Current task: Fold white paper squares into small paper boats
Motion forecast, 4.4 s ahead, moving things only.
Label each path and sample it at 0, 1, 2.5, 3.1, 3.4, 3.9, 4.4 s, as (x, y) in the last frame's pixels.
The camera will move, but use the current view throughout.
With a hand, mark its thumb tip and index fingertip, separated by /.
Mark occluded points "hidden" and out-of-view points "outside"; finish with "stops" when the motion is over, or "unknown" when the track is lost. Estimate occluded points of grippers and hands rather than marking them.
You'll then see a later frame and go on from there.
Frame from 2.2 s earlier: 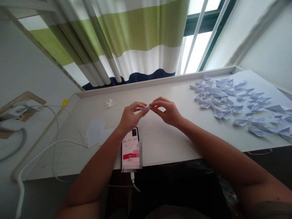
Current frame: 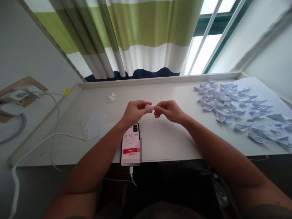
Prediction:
small folded white paper: (150, 108) (154, 99) (152, 101) (153, 101) (150, 104) (155, 109) (155, 105)
left hand: (155, 109)/(153, 104) (150, 103)/(148, 101) (152, 102)/(145, 103) (151, 103)/(147, 102) (148, 102)/(147, 102) (151, 109)/(152, 108) (152, 106)/(150, 105)
right hand: (153, 108)/(154, 113) (157, 100)/(156, 103) (155, 102)/(155, 104) (156, 101)/(156, 103) (154, 104)/(152, 107) (153, 107)/(153, 110) (157, 100)/(152, 107)

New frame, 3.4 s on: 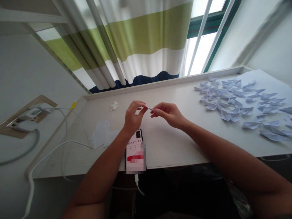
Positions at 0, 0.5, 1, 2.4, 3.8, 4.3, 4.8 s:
small folded white paper: (150, 109) (155, 114) (155, 110) stops
left hand: (148, 107)/(147, 108) (152, 114)/(152, 114) (152, 111)/(150, 110) (155, 113)/(151, 108) (154, 109)/(147, 107) (154, 109)/(150, 106) (154, 110)/(146, 105)
right hand: (153, 110)/(152, 112) (152, 112)/(153, 115) (156, 106)/(152, 112) (157, 105)/(157, 103) (156, 105)/(156, 109) (156, 106)/(155, 108) (152, 111)/(154, 111)

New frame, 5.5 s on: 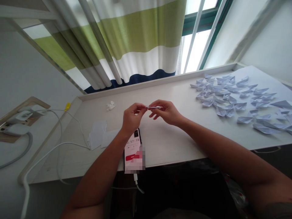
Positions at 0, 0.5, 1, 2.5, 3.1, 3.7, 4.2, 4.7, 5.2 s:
left hand: (148, 108)/(147, 107) (148, 108)/(148, 108) (148, 108)/(144, 104) (150, 109)/(150, 110) (150, 108)/(150, 111) (142, 100)/(148, 109) (152, 111)/(151, 114) (147, 106)/(146, 111) (151, 109)/(148, 112)
right hand: (149, 110)/(149, 109) (149, 109)/(149, 110) (150, 108)/(149, 109) (147, 111)/(149, 112) (148, 111)/(150, 112) (149, 109)/(151, 112) (147, 112)/(153, 115) (150, 106)/(151, 107) (151, 106)/(153, 107)

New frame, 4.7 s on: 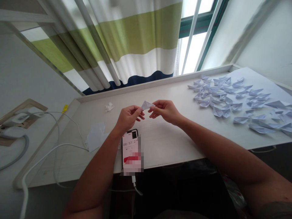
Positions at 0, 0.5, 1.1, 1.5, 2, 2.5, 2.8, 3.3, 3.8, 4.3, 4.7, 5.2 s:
small folded white paper: (146, 106) (147, 108) (146, 110) (147, 111) (149, 109) (145, 112) (145, 110) (150, 116) (151, 115) (147, 115) (150, 115) (147, 112)
left hand: (145, 108)/(144, 112) (149, 111)/(146, 113) (149, 112)/(147, 112) (152, 116)/(147, 103) (151, 114)/(149, 107) (144, 109)/(148, 105) (149, 112)/(143, 102) (152, 114)/(150, 114) (153, 114)/(149, 114) (149, 112)/(145, 113) (151, 112)/(147, 112) (149, 110)/(145, 112)
right hand: (148, 108)/(149, 108) (149, 108)/(151, 109) (149, 109)/(150, 111) (148, 109)/(151, 111) (147, 112)/(149, 110) (148, 113)/(145, 112) (148, 112)/(146, 110) (149, 112)/(150, 115) (148, 110)/(151, 113) (148, 120)/(145, 116) (148, 112)/(150, 114) (146, 111)/(148, 112)

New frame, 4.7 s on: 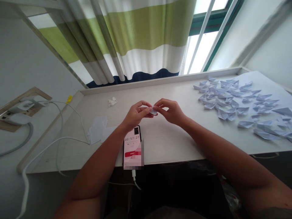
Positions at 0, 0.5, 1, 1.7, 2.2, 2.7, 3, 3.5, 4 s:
small folded white paper: (154, 112) (151, 108) (151, 106) (154, 109) (153, 111) (149, 107) (152, 108) stops
left hand: (155, 109)/(152, 108) (154, 107)/(149, 109) (153, 105)/(149, 106) (156, 108)/(154, 109) (157, 109)/(153, 110) (152, 106)/(149, 100) (154, 106)/(151, 106) stops

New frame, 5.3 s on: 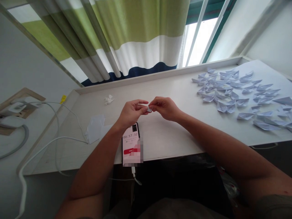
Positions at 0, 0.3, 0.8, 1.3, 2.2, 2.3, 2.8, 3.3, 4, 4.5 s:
small folded white paper: (149, 109) (150, 108) (151, 110) (149, 106) (149, 103) (149, 103) (148, 103) (147, 99) (147, 102) (150, 105)
left hand: (153, 107)/(149, 103) (154, 107)/(153, 111) (155, 110)/(155, 113) (152, 104)/(154, 102) (152, 104)/(152, 99) (151, 102)/(151, 98) (154, 103)/(151, 100) (150, 101)/(145, 97) (154, 104)/(148, 100) (153, 103)/(150, 102)
right hand: (149, 107)/(149, 109) (150, 106)/(149, 107) (149, 109)/(150, 111) (148, 102)/(148, 101) (150, 104)/(144, 98) (151, 105)/(145, 99) (149, 105)/(146, 104) (150, 103)/(148, 105) (147, 102)/(148, 105) (149, 102)/(152, 106)

